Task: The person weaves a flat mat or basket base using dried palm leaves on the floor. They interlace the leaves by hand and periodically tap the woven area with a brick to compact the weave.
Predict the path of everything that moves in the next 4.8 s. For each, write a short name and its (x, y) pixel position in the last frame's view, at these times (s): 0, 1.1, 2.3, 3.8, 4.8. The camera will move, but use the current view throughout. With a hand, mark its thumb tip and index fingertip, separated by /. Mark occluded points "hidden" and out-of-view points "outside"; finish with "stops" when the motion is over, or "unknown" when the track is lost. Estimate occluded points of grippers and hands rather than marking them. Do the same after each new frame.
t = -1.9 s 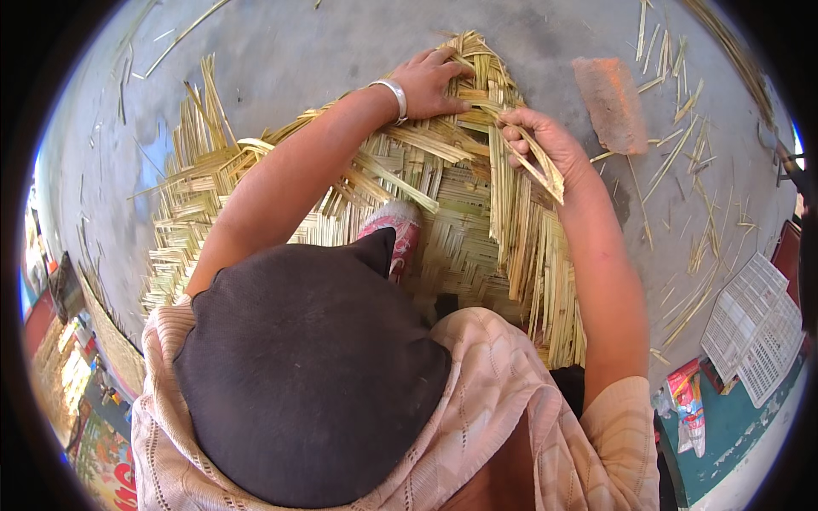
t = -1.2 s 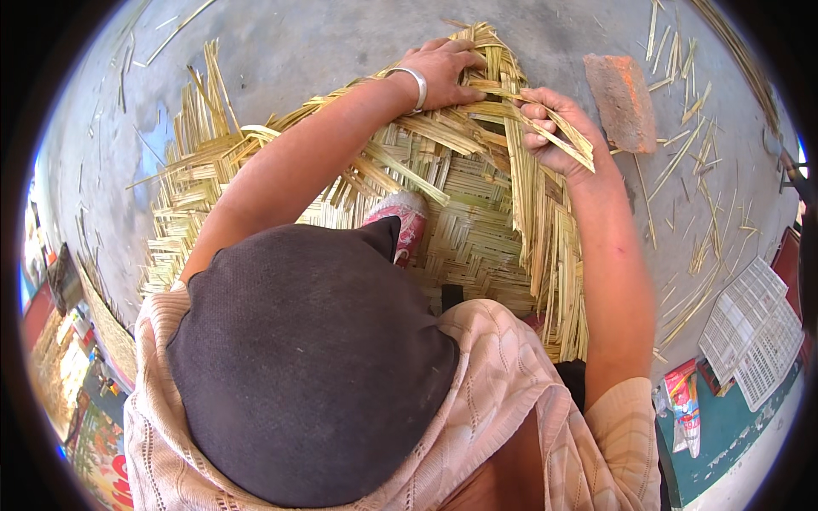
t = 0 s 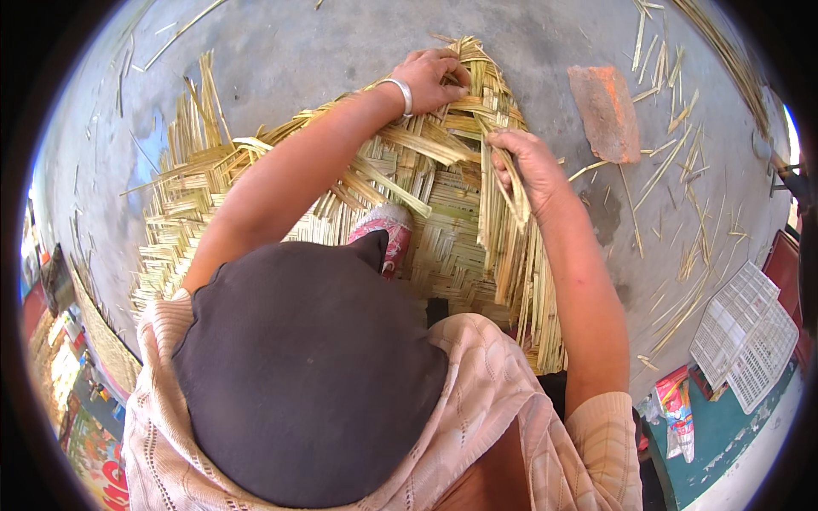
woven palm leaf mat: (403, 192) (417, 201) (416, 203) (399, 186) (390, 185)
left hand: (462, 96)/(462, 79) (426, 163)/(457, 125) (453, 125)/(458, 106) (452, 87)/(457, 83) (458, 83)/(460, 93)
right hand: (490, 137)/(492, 141) (497, 187)/(482, 131) (517, 192)/(498, 131) (476, 140)/(474, 124) (443, 150)/(442, 138)

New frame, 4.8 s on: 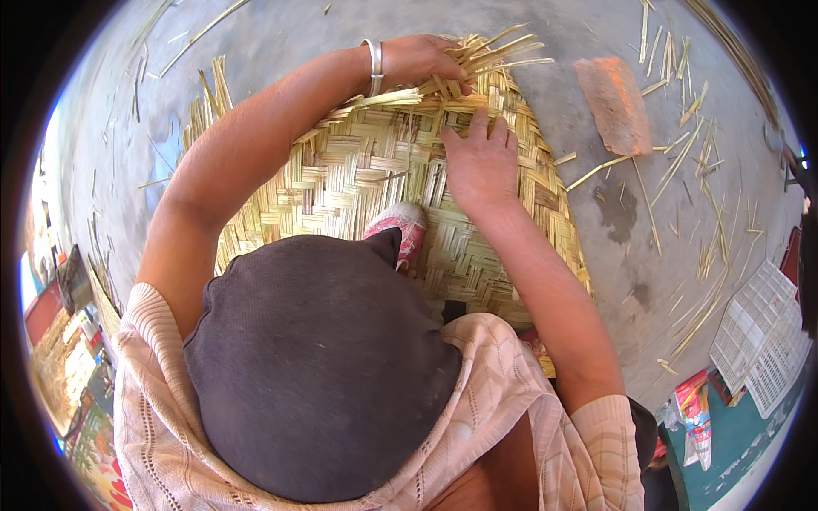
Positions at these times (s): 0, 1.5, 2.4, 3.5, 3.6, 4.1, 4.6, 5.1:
woven palm leaf mat: (403, 183) (406, 183) (417, 183) stops
left hand: (464, 79)/(468, 89) (464, 91)/(468, 81) (460, 98)/(468, 94) (475, 96)/(459, 93) (475, 96)/(455, 93) (466, 95)/(452, 97) (471, 91)/(456, 93) (472, 89)/(454, 86)
right hand: (455, 147)/(454, 136) (441, 177)/(449, 128) (473, 144)/(480, 141) (467, 141)/(460, 141) (466, 143)/(458, 142) (458, 141)/(455, 137) (468, 135)/(466, 134) (457, 143)/(452, 148)

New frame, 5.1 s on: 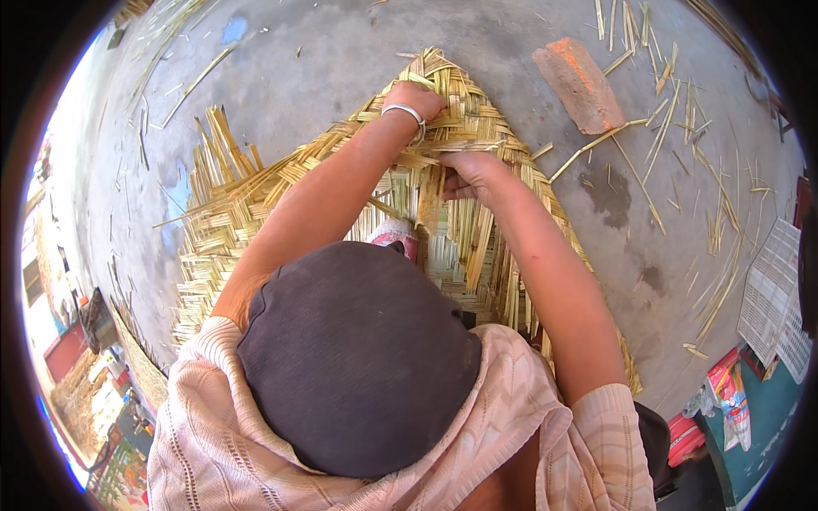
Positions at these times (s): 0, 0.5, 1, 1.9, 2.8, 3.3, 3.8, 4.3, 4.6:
left hand: (442, 102)/(428, 103) (442, 106)/(431, 108) (439, 111)/(437, 106) (426, 110)/(436, 109) (431, 126)/(426, 110) (432, 124)/(431, 104) (430, 111)/(433, 98) (427, 98)/(431, 96) (424, 98)/(427, 95)
right hand: (434, 156)/(432, 161) (448, 148)/(444, 151) (441, 155)/(444, 160) (442, 146)/(435, 152) (470, 131)/(468, 139) (470, 127)/(467, 135) (474, 118)/(473, 124) (469, 106)/(465, 112) (467, 105)/(463, 111)

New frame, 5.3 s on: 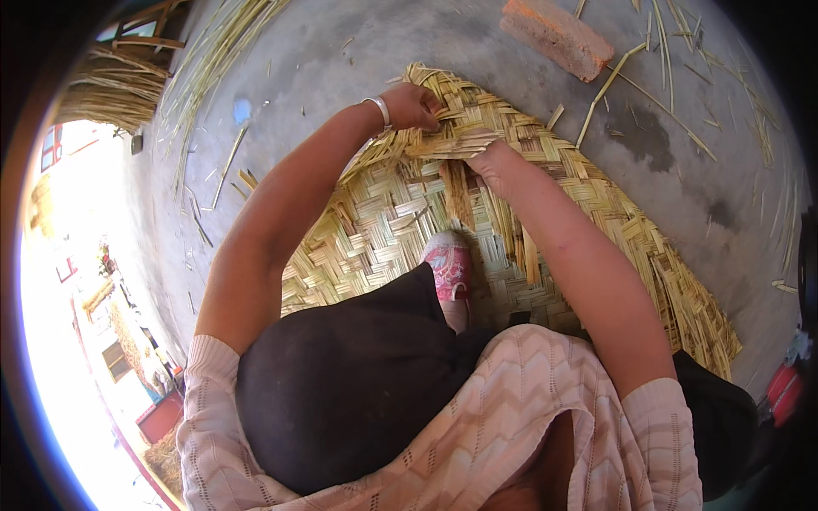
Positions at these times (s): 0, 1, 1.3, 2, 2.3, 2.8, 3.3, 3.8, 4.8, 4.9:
woven palm leaf mat: (432, 215) (431, 215) (434, 217) (431, 220) (432, 219) (437, 222) (451, 223) (446, 218) (453, 223) (455, 222)
left hand: (434, 127)/(432, 111) (436, 110)/(429, 105) (435, 108)/(433, 102) (364, 76)/(353, 78) (342, 103)/(330, 88) (447, 183)/(444, 119) (438, 212)/(456, 143) (445, 173)/(444, 147) (458, 200)/(458, 130) (456, 202)/(460, 134)
right hand: (438, 143)/(434, 138) (455, 145)/(451, 154) (464, 138)/(452, 149) (463, 143)/(452, 149) (474, 139)/(462, 146) (471, 144)/(466, 152) (536, 156)/(531, 142) (533, 138)/(528, 129) (548, 124)/(543, 133) (550, 123)/(546, 131)

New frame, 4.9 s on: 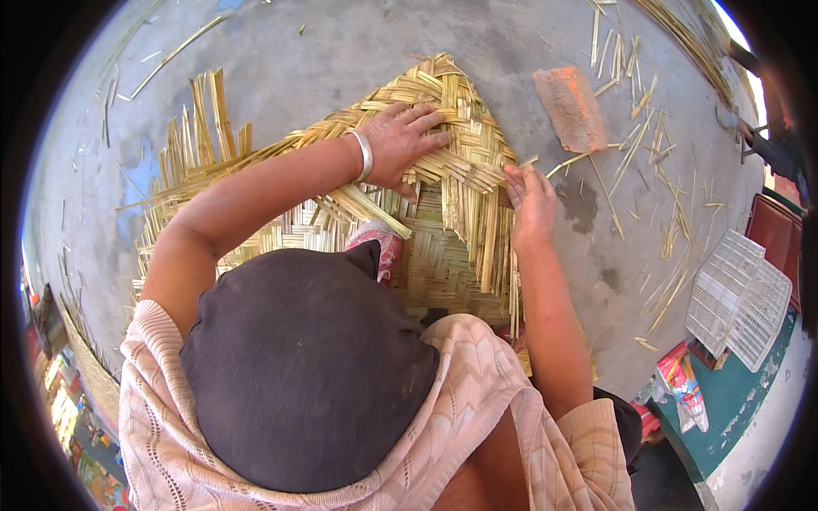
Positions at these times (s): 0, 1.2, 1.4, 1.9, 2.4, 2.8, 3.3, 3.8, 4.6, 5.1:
woven palm leaf mat: (403, 211) (384, 197) (381, 199) (380, 202) (379, 202) (377, 204) (375, 204) (373, 203) (376, 211) (370, 207)
left hand: (411, 192)/(447, 135) (402, 96)/(418, 82) (398, 86)/(410, 80) (405, 96)/(412, 85) (400, 170)/(409, 126) (387, 152)/(396, 123) (388, 166)/(399, 110) (380, 168)/(384, 110) (382, 165)/(388, 138) (378, 161)/(386, 134)
right hand: (528, 166)/(519, 170) (458, 154)/(461, 130) (456, 166)/(458, 151) (468, 135)/(462, 130) (468, 140)/(458, 116) (432, 158)/(424, 123) (446, 164)/(421, 140) (449, 138)/(431, 122) (450, 167)/(434, 140) (418, 181)/(411, 170)

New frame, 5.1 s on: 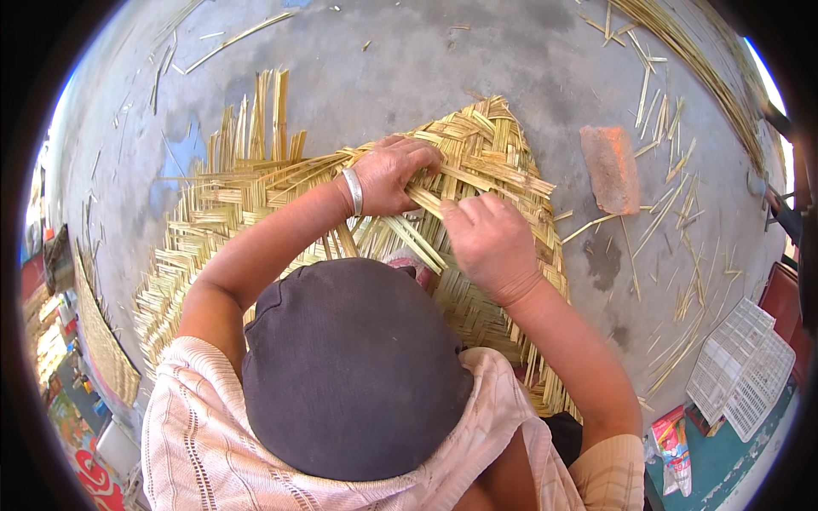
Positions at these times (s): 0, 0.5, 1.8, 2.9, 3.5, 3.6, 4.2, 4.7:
woven palm leaf mat: (409, 236) (420, 233) (433, 233) stops
left hand: (423, 192)/(435, 168) (429, 198)/(449, 155) (466, 211)/(498, 162) (482, 194)/(495, 162) (470, 184)/(502, 161) (466, 185)/(499, 163) (474, 166)/(493, 158) (469, 150)/(484, 148)
right hand: (459, 221)/(455, 210) (489, 188)/(490, 189) (479, 232)/(519, 193) (484, 210)/(499, 184) (485, 201)/(491, 189) (485, 201)/(490, 190) (490, 199)/(490, 179) (502, 195)/(496, 181)

